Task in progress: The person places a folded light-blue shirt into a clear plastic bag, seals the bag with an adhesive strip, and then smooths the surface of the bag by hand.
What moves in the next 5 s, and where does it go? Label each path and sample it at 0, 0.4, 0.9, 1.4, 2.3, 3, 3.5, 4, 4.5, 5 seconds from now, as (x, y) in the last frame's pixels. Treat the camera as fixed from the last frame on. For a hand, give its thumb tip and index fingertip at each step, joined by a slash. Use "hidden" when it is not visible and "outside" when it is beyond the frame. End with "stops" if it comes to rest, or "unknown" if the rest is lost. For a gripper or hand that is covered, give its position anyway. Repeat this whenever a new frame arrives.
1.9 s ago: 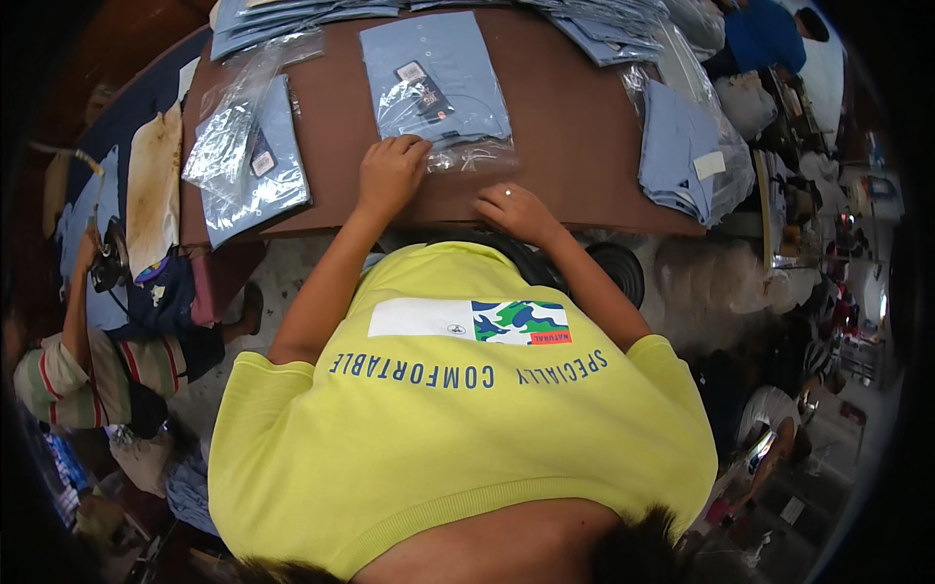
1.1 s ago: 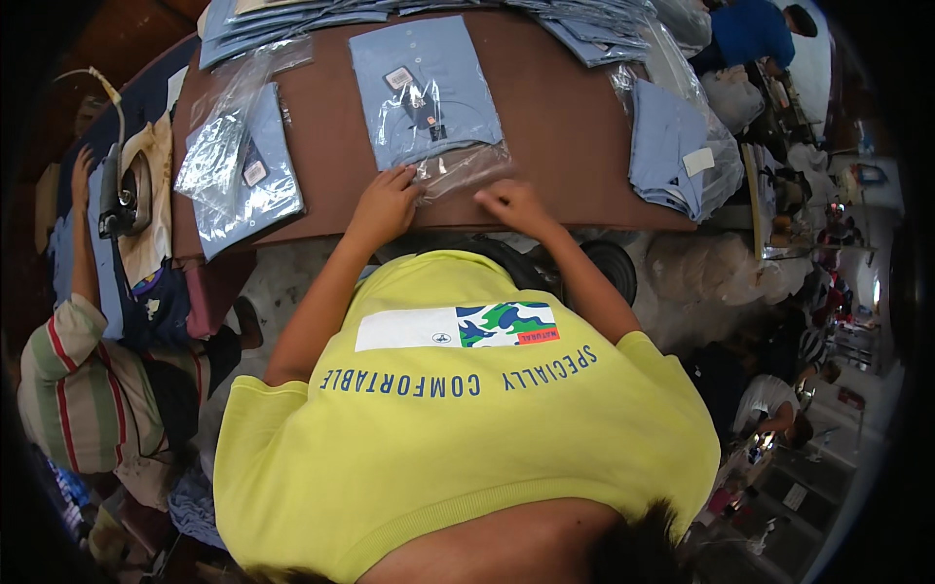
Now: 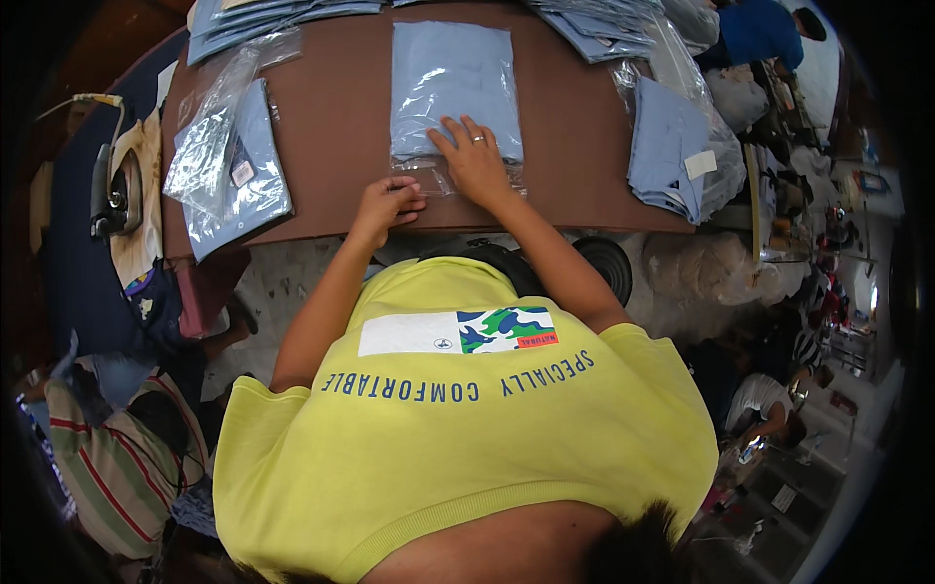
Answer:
light-blue shirt in clear plastic bag: (454, 95) (441, 81) (440, 86) (441, 96) (443, 112) (435, 115) (447, 116) stops
left hand: (415, 183)/(414, 183) (401, 183)/(407, 199) (431, 129)/(431, 95) (463, 149)/(476, 116) (345, 242)/(350, 252) (373, 279)/(369, 291) (363, 177)/(351, 193) (432, 137)/(441, 107) (449, 178)/(467, 143) (378, 245)/(398, 178)
right hand: (451, 153)/(432, 130) (434, 131)/(420, 109) (467, 190)/(467, 174) (460, 221)/(462, 205) (449, 235)/(444, 217) (392, 218)/(400, 203) (403, 218)/(399, 213) (406, 251)/(406, 247) (512, 236)/(508, 206) (514, 231)/(499, 187)

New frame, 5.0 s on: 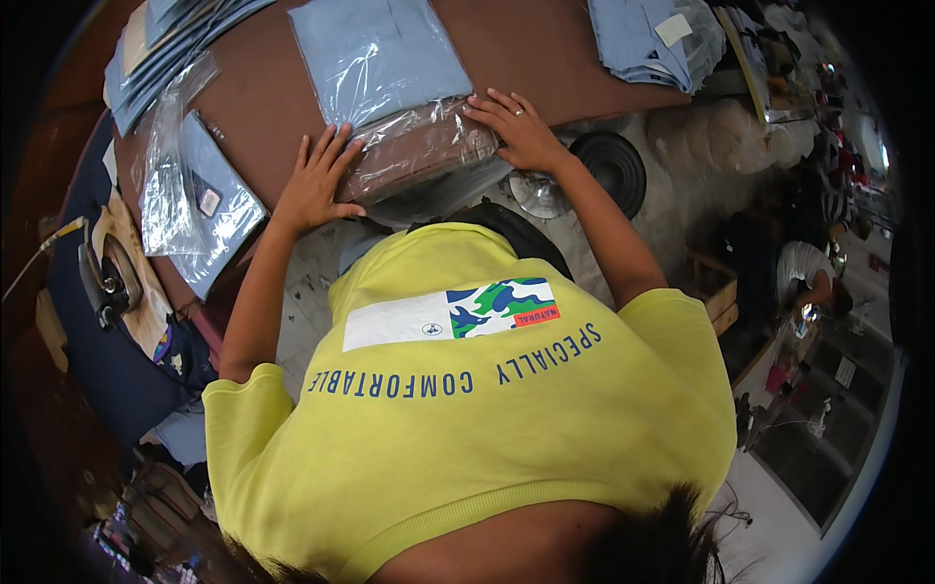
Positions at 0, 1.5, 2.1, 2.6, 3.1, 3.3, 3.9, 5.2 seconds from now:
light-blue shirt in clear plastic bag: (380, 61) (368, 62) (369, 55) (364, 54) (362, 63) (370, 97) (373, 119) (366, 76)
left hand: (365, 212)/(359, 139) (317, 94)/(304, 106) (317, 94)/(312, 82) (315, 99)/(323, 72) (323, 111)/(326, 84) (328, 153)/(327, 122) (333, 209)/(337, 171) (384, 80)/(365, 53)
right hand: (501, 148)/(466, 109) (442, 54)/(450, 55) (440, 56)/(451, 54) (443, 53)/(437, 44) (445, 58)/(429, 50) (467, 99)/(437, 84) (454, 150)/(447, 118) (387, 81)/(378, 50)

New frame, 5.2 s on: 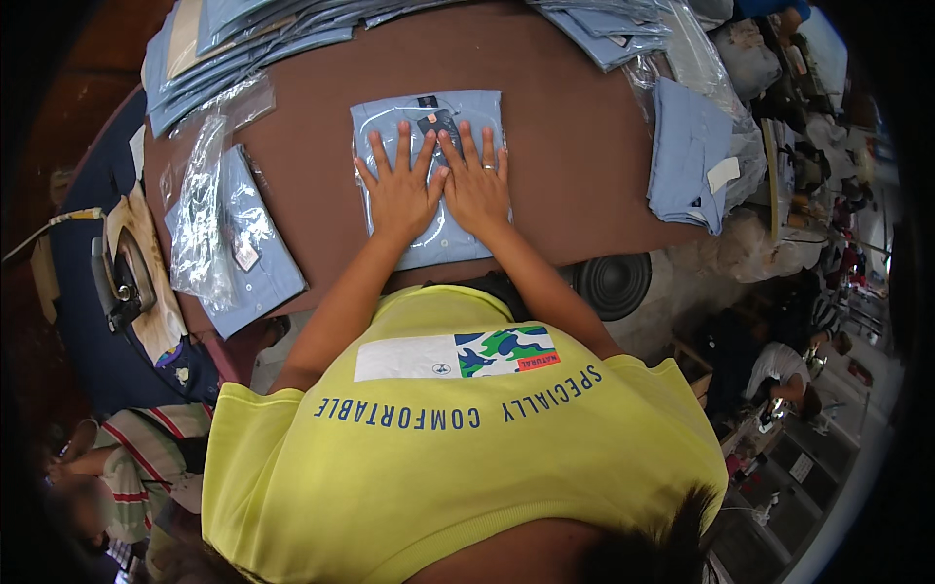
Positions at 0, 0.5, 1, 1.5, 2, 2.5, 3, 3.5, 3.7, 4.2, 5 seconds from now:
light-blue shirt in clear plastic bag: (431, 175) (431, 169) (486, 165) outside outside outside outside hidden hidden hidden hidden
folded light-blue shirt with tag: (691, 155) (691, 155) (691, 155) (691, 155) (691, 155) (685, 156) (684, 149) (569, 170) (448, 178) (437, 184) (435, 184)
left hand: (444, 172)/(431, 135) (440, 158)/(425, 124) (396, 160)/(384, 128) (431, 209)/(424, 183) (458, 186)/(451, 167) (663, 163)/(646, 153) (652, 161)/(640, 159) (518, 196)/(501, 180) (393, 228)/(377, 229) (384, 237)/(362, 215) (469, 192)/(454, 197)
right hand: (446, 172)/(444, 135) (443, 159)/(448, 120) (522, 163)/(525, 133) outside (686, 114)/(701, 111) (698, 192)/(696, 197) (707, 187)/(704, 190) (600, 213)/(599, 206) (503, 213)/(500, 202) (512, 174)/(485, 165) (486, 161)/(485, 150)

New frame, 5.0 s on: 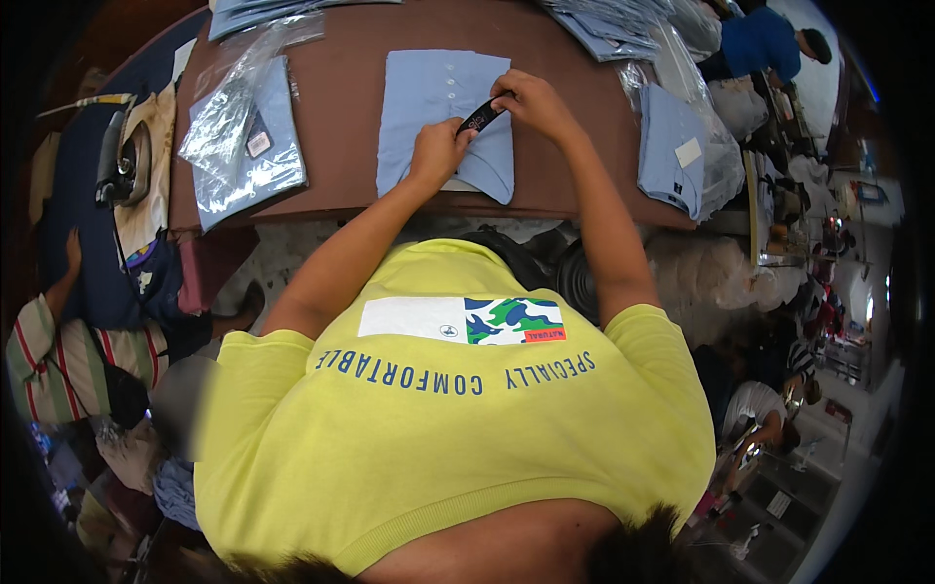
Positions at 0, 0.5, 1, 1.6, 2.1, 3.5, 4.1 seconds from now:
clear plastic bag: (237, 105) (237, 105) (237, 105) (252, 111) (271, 106) (430, 93) (449, 111)
small black rectangular object: hidden hidden (242, 109) (242, 109) (242, 109) (242, 109) (255, 76)
left hand: (475, 130)/(460, 137) (458, 180)/(455, 153) (228, 151)/(196, 153) (304, 169)/(294, 149) (311, 164)/(306, 148) (432, 65)/(408, 54) (276, 93)/(260, 92)
right hand: (495, 103)/(495, 94) (472, 87)/(462, 92) (392, 87)/(385, 72) (267, 89)/(293, 36) (310, 119)/(328, 80) (490, 129)/(485, 126) (535, 100)/(540, 86)

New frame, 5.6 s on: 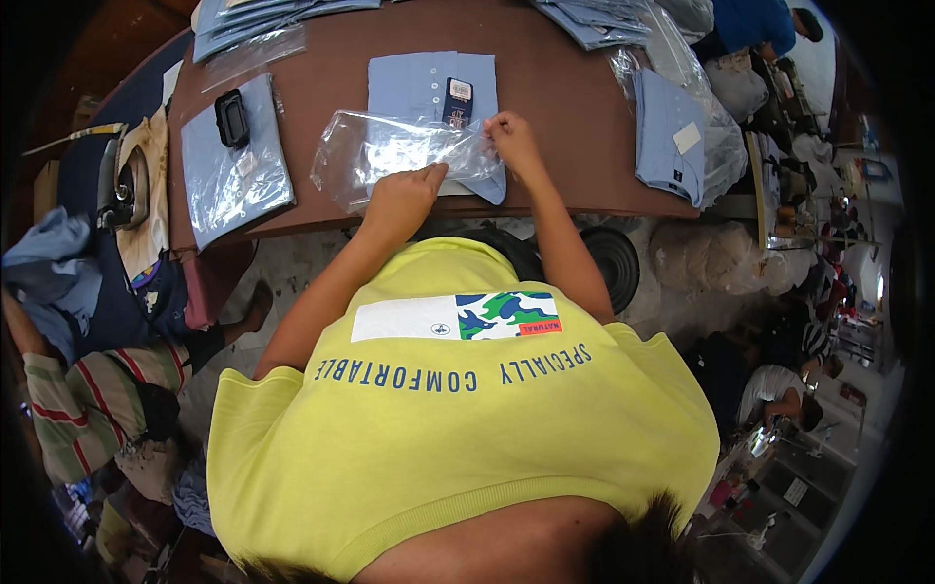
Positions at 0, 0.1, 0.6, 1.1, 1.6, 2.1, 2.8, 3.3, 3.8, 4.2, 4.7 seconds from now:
clear plastic bag: (405, 158) (410, 153) (449, 169) (455, 184) (453, 170) (484, 163) (471, 106) (372, 47) (369, 51) outside (441, 21)
left hand: (422, 187)/(442, 167) (422, 187)/(443, 166) (419, 224)/(436, 195) (422, 183)/(417, 147) (427, 178)/(408, 142) (425, 179)/(408, 142) (477, 41)/(491, 1) outside outside outside (383, 64)/(383, 59)
right hand: (485, 120)/(486, 127) (497, 112)/(497, 118) (564, 134)/(562, 139) (546, 143)/(555, 130) (512, 156)/(513, 154) (564, 128)/(564, 130) (531, 23)/(542, 2) (463, 33)/outside outside outside (496, 63)/(494, 61)

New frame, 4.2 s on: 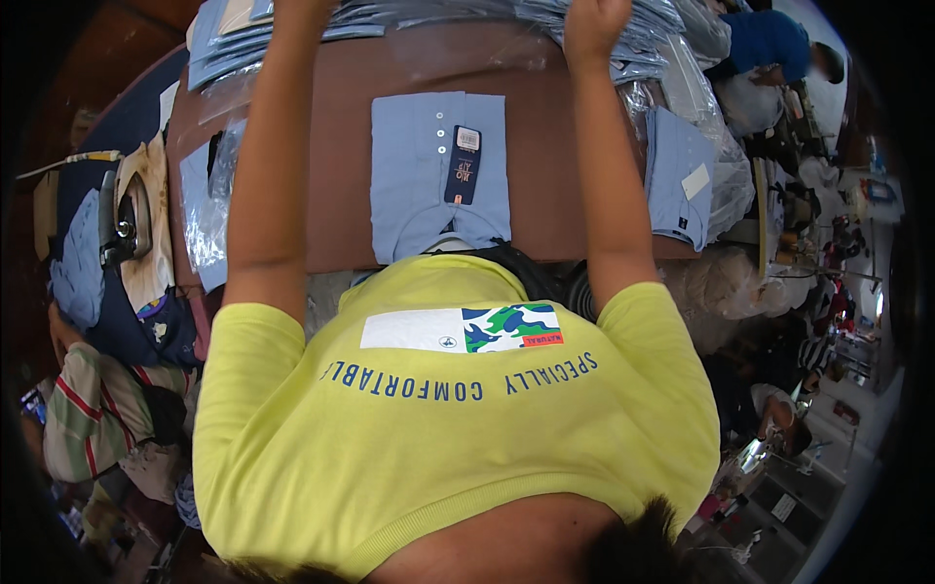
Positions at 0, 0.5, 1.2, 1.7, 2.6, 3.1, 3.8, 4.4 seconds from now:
clear plastic bag: (446, 36) (451, 53) (453, 67) (452, 68) (460, 70) (461, 70) (449, 61) (446, 66)
left hand: outside (389, 99)/(388, 93) (373, 87)/(375, 98) (381, 80)/(377, 104) (403, 86)/(394, 105) (398, 76)/(398, 95) (384, 103)/(371, 91) (375, 102)/(378, 102)
right hand: outside (507, 102)/(505, 98) (517, 104)/(508, 111) (511, 97)/(509, 114) (504, 115)/(497, 125) (493, 148)/(485, 125) (490, 124)/(494, 97) (504, 126)/(503, 108)

